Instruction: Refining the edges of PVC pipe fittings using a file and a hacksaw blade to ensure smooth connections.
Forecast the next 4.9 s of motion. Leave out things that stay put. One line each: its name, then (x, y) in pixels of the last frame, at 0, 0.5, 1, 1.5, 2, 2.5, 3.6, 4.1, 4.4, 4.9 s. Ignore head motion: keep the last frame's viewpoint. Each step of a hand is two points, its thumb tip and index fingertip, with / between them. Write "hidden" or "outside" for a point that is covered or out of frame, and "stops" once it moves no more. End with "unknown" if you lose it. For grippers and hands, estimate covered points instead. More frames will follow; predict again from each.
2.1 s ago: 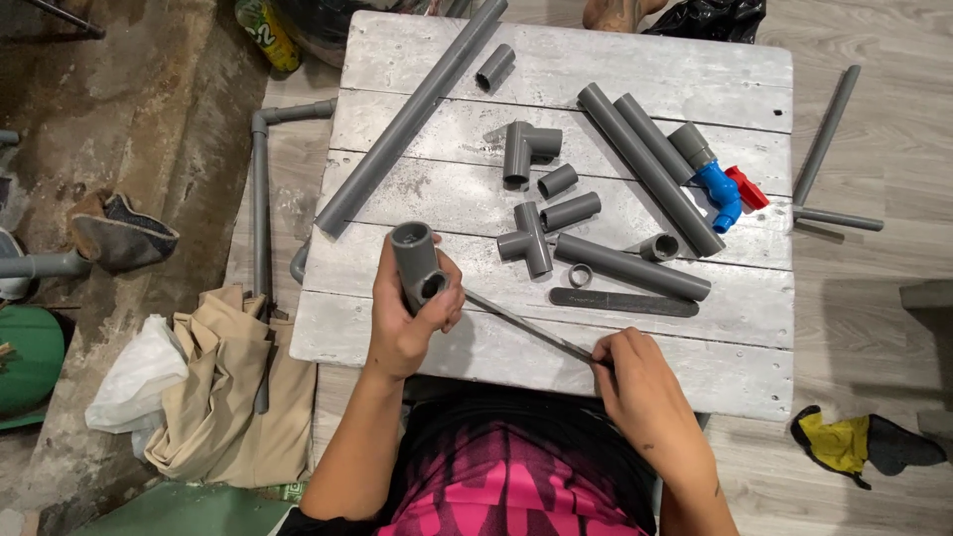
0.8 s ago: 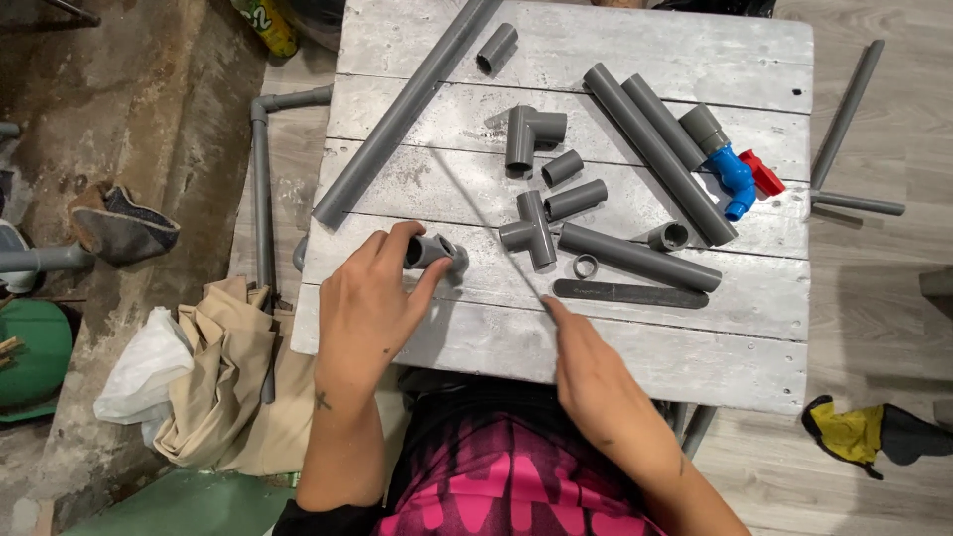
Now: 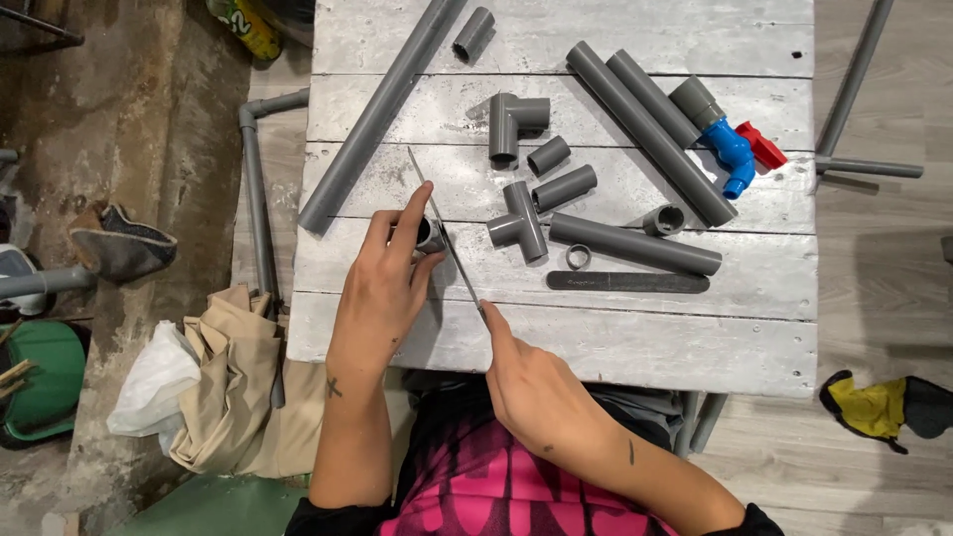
hacksaw blade with black handle: (453, 250) (451, 253) (444, 235) (438, 225) (439, 225) (437, 223) (433, 213) (441, 223) (434, 210) (442, 217)
right hand: (494, 369)/(489, 303) (491, 377)/(489, 310) (481, 355)/(483, 296) (473, 336)/(478, 321) (477, 334)/(487, 328) (478, 323)/(482, 333) (471, 299)/(475, 313) (474, 314)/(479, 330) (461, 286)/(467, 298) (466, 308)/(472, 324)

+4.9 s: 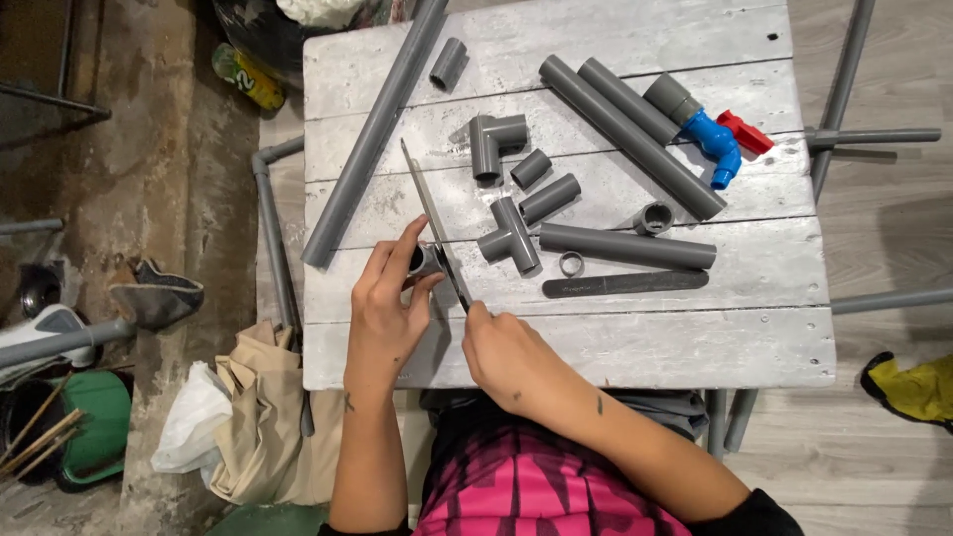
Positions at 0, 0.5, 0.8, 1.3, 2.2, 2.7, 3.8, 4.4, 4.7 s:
gray PVC tee fitting with cut-down branch: (423, 264) (426, 264) (426, 264) (424, 262) (423, 265) (424, 263) (424, 263) (420, 296) (419, 320)
hacksaw blade with black handle: (441, 241) (430, 222) (442, 238) (437, 240) (425, 220) (437, 242) (440, 251) (479, 244) (479, 255)
left hand: (437, 269)/(423, 213) (439, 268)/(424, 214) (440, 268)/(425, 215) (435, 267)/(424, 213) (438, 270)/(426, 217) (436, 268)/(426, 217) (436, 269)/(427, 216) (442, 307)/(404, 264) (437, 336)/(390, 302)
right hand: (472, 328)/(481, 343) (459, 294)/(467, 299) (463, 315)/(471, 317) (466, 320)/(476, 322) (458, 305)/(466, 306) (471, 338)/(480, 335) (484, 334)/(493, 333) (532, 312)/(534, 302) (534, 321)/(539, 295)

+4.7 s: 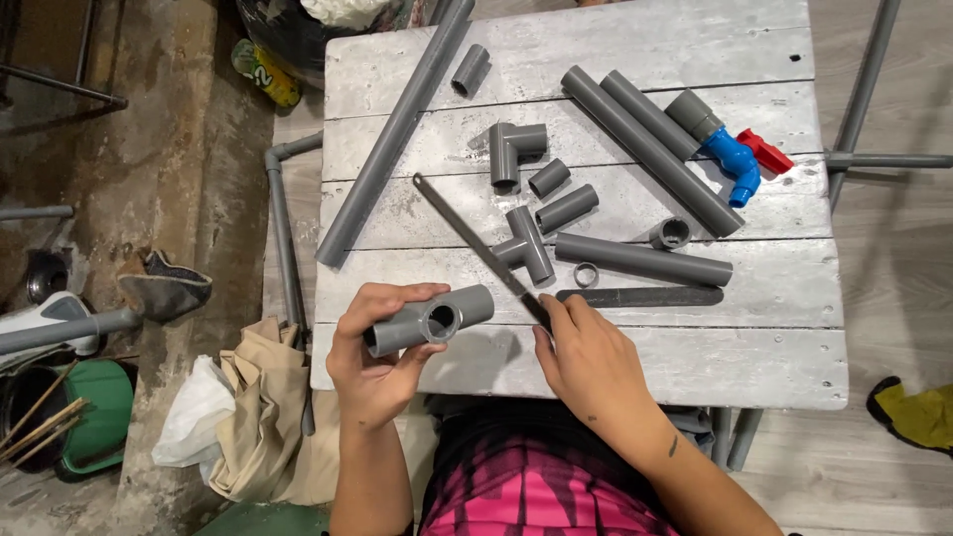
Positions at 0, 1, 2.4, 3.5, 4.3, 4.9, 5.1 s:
gray PVC tee fitting with cut-down branch: (429, 320) (478, 363) (490, 359) (521, 369) (503, 337) (417, 293) (423, 287)
hacksaw blade with black handle: (488, 258) (473, 270) stops
left hand: (446, 337)/(402, 301) (501, 397)/(459, 310) (493, 388)/(467, 310) (516, 428)/(512, 429) (515, 369)/(519, 299) (449, 293)/(420, 275) (451, 289)/(428, 259)
right hand: (541, 325)/(547, 299) (528, 405)/(515, 355) (526, 417)/(527, 362) (552, 370)/(574, 351) (526, 339)/(528, 331) (527, 319)/(517, 298) (523, 322)/(523, 290)

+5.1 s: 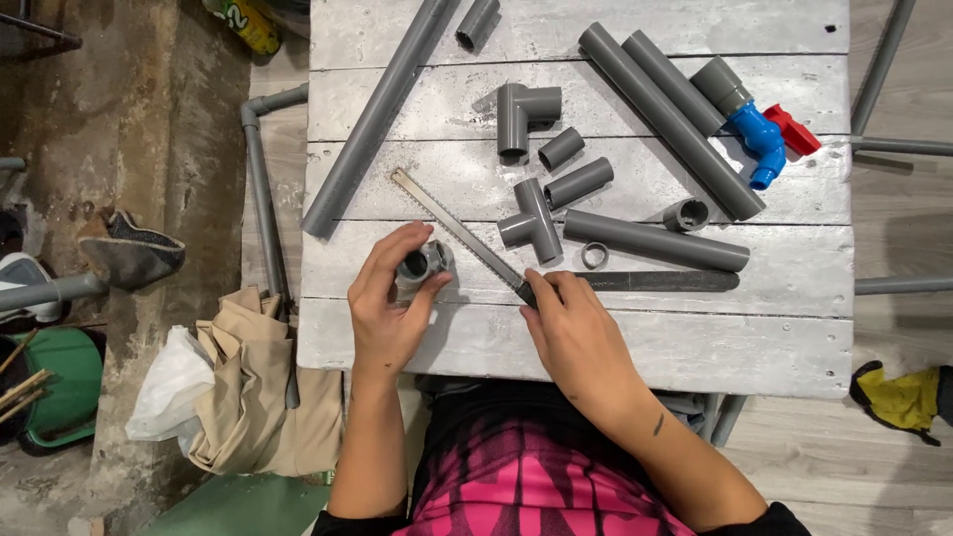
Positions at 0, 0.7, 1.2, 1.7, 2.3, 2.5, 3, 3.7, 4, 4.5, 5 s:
hacksaw blade with black handle: (478, 246) (482, 233) (462, 239) (445, 256) (430, 235) (433, 238) (433, 235) (435, 234) (431, 229) (422, 205) (438, 242)
left hand: (452, 269)/(427, 235) (430, 271)/(414, 241) (427, 273)/(429, 244) (435, 271)/(432, 244) (430, 272)/(430, 246) (428, 271)/(428, 245) (423, 271)/(429, 244) stops
right hand: (526, 304)/(527, 271) (543, 296)/(539, 280) (507, 325)/(513, 284) (505, 379)/(490, 312) (483, 353)/(473, 289) (485, 360)/(476, 294) (483, 363)/(472, 296) (481, 365)/(472, 295) (479, 357)/(469, 289) (472, 323)/(466, 261) (482, 346)/(470, 282)

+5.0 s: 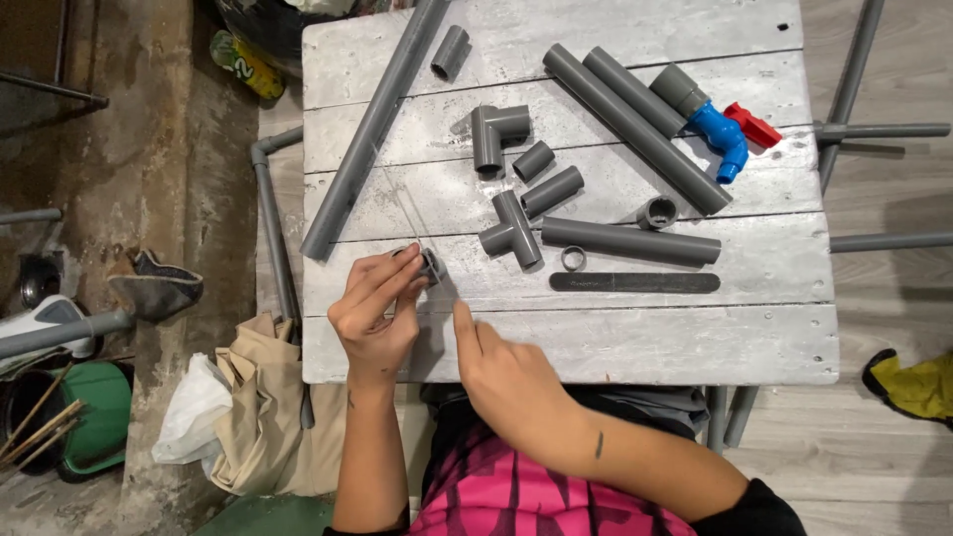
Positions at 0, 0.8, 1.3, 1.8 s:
hacksaw blade with black handle: (432, 259) (408, 227) (429, 256) (407, 221)
right hand: (478, 355)/(463, 294) (469, 310)/(447, 261) (480, 337)/(455, 288) (457, 311)/(445, 254)

